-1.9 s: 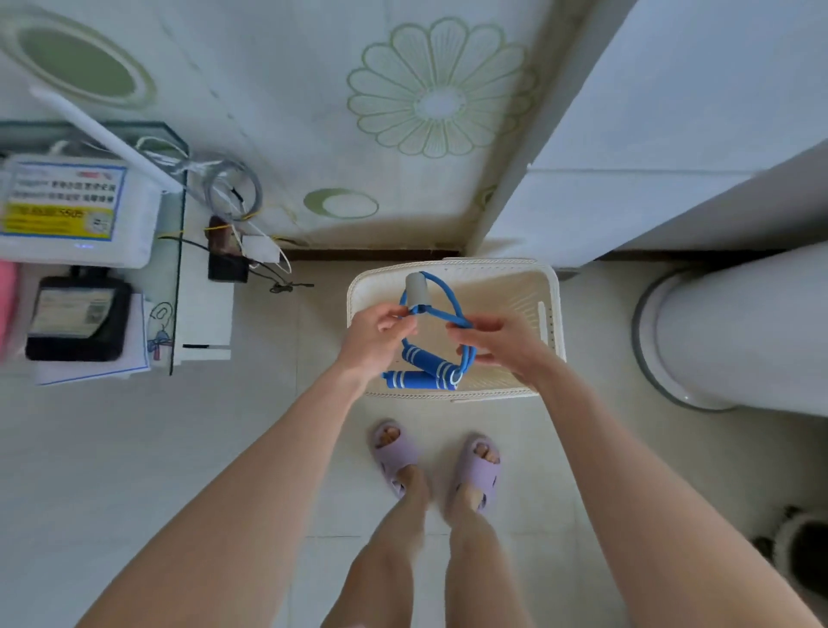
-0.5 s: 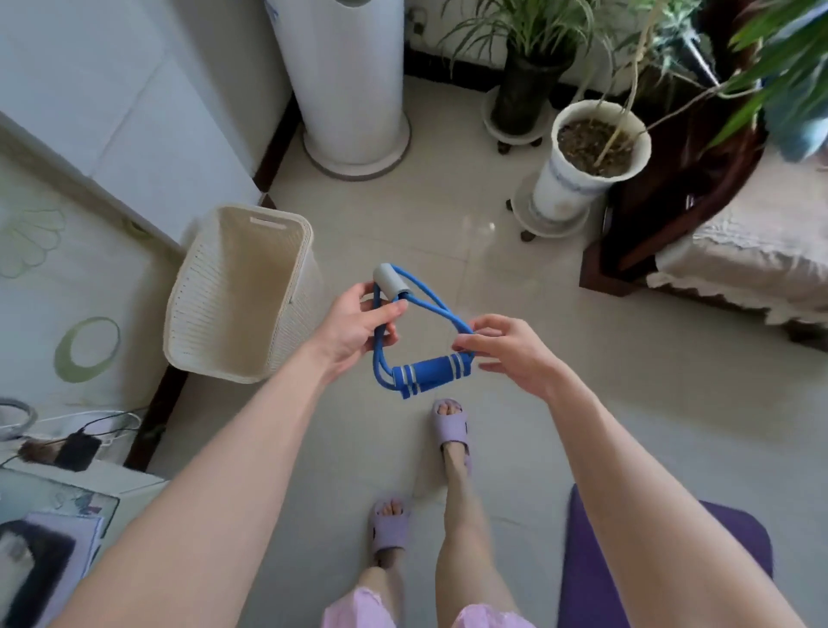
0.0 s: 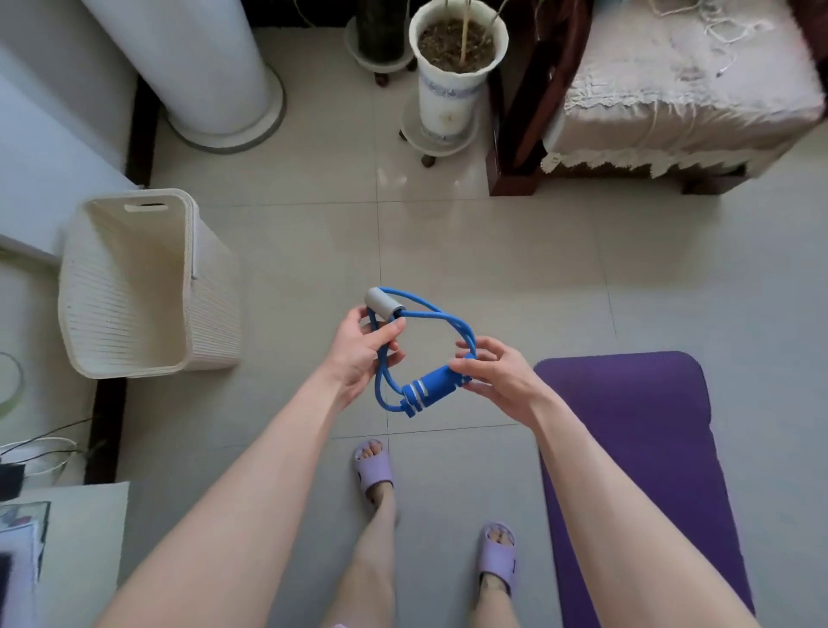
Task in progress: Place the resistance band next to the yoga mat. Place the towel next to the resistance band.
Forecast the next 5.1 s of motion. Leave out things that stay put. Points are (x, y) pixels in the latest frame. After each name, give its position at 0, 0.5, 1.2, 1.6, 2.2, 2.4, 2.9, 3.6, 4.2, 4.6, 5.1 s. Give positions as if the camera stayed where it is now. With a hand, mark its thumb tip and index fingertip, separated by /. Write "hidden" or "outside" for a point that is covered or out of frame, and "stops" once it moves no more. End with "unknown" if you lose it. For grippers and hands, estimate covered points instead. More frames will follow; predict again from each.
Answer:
blue resistance band: (419, 350) (540, 487) (534, 500) (513, 490) (502, 473) (504, 473) (505, 481) stops
left hand: (403, 322)/(388, 307) (532, 480)/(504, 458) (536, 510)/(512, 496) (512, 502)/(490, 485) (499, 480)/(473, 469) (501, 484)/(475, 474) (538, 529)/(509, 512) outside outside outside outside
right hand: (450, 365)/(452, 347) (589, 506)/(590, 489) (564, 495)/(568, 487) (533, 482)/(540, 474) (519, 467)/(530, 456) (525, 471)/(538, 456) (572, 511)/(575, 498) outside outside outside outside

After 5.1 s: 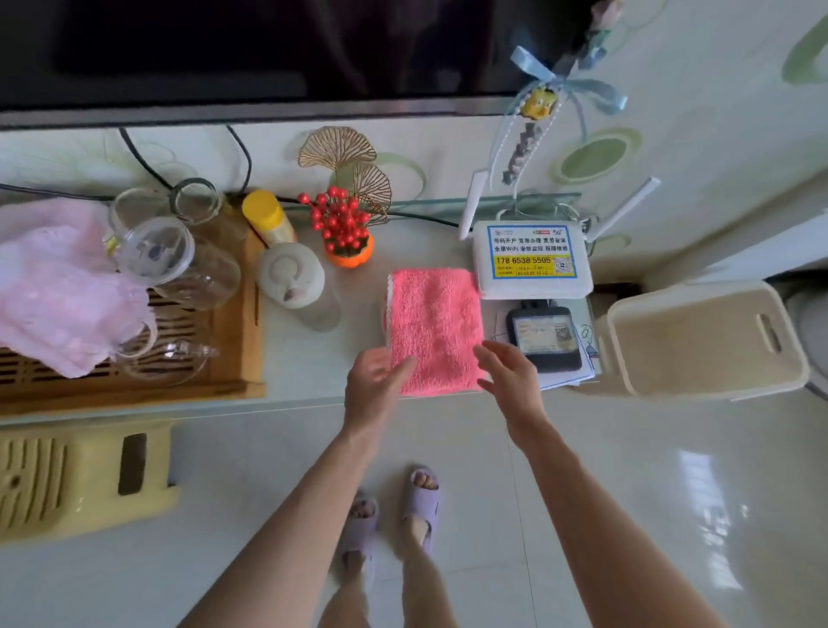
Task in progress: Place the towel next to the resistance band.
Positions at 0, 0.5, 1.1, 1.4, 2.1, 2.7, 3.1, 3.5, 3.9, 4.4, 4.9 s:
folded pink towel: (436, 330) (435, 329) (429, 353) (455, 394) outside outside outside outside outside outside outside
left hand: (414, 354)/(397, 352) (419, 309)/(401, 333) (404, 340)/(410, 333) (430, 368)/(445, 369) outside outside outside outside outside outside outside
right hand: (474, 348)/(476, 344) (451, 321)/(470, 311) (445, 325)/(449, 331) (486, 365)/(477, 369) outside outside outside outside outside outside outside

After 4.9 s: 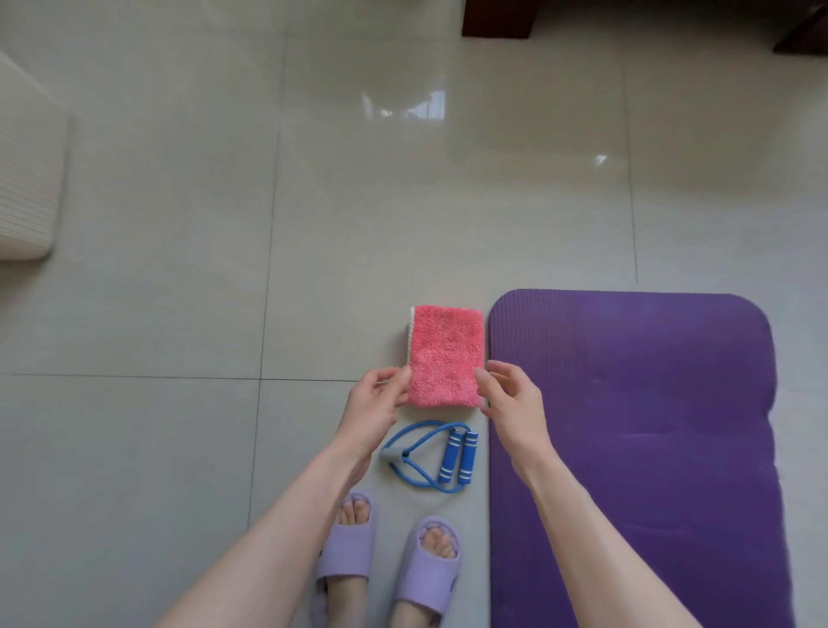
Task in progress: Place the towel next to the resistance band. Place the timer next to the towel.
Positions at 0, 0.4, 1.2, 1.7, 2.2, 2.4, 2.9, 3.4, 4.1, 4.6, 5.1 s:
left hand: (409, 369)/(410, 373) (99, 543)/(142, 492) unknown
right hand: (472, 370)/(479, 364) (415, 394)/(426, 361) unknown

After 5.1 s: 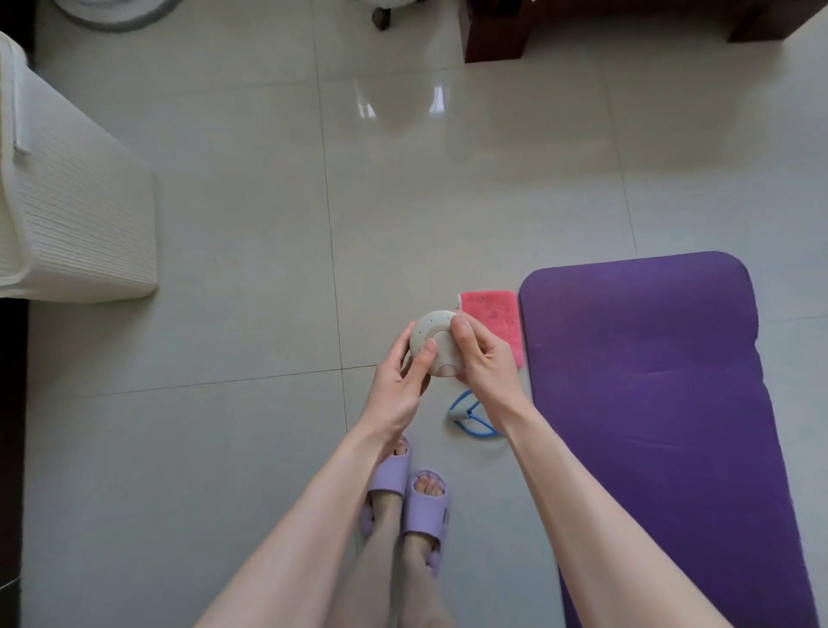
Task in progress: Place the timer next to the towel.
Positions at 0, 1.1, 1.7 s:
gray-green cylindrical bottle (timer): (439, 343) (432, 326) (431, 324)
left hand: (433, 340)/(438, 323) (427, 323)/(431, 312) (426, 322)/(430, 311)
right hand: (450, 317)/(435, 316) (438, 309)/(432, 305) (435, 307)/(431, 303)

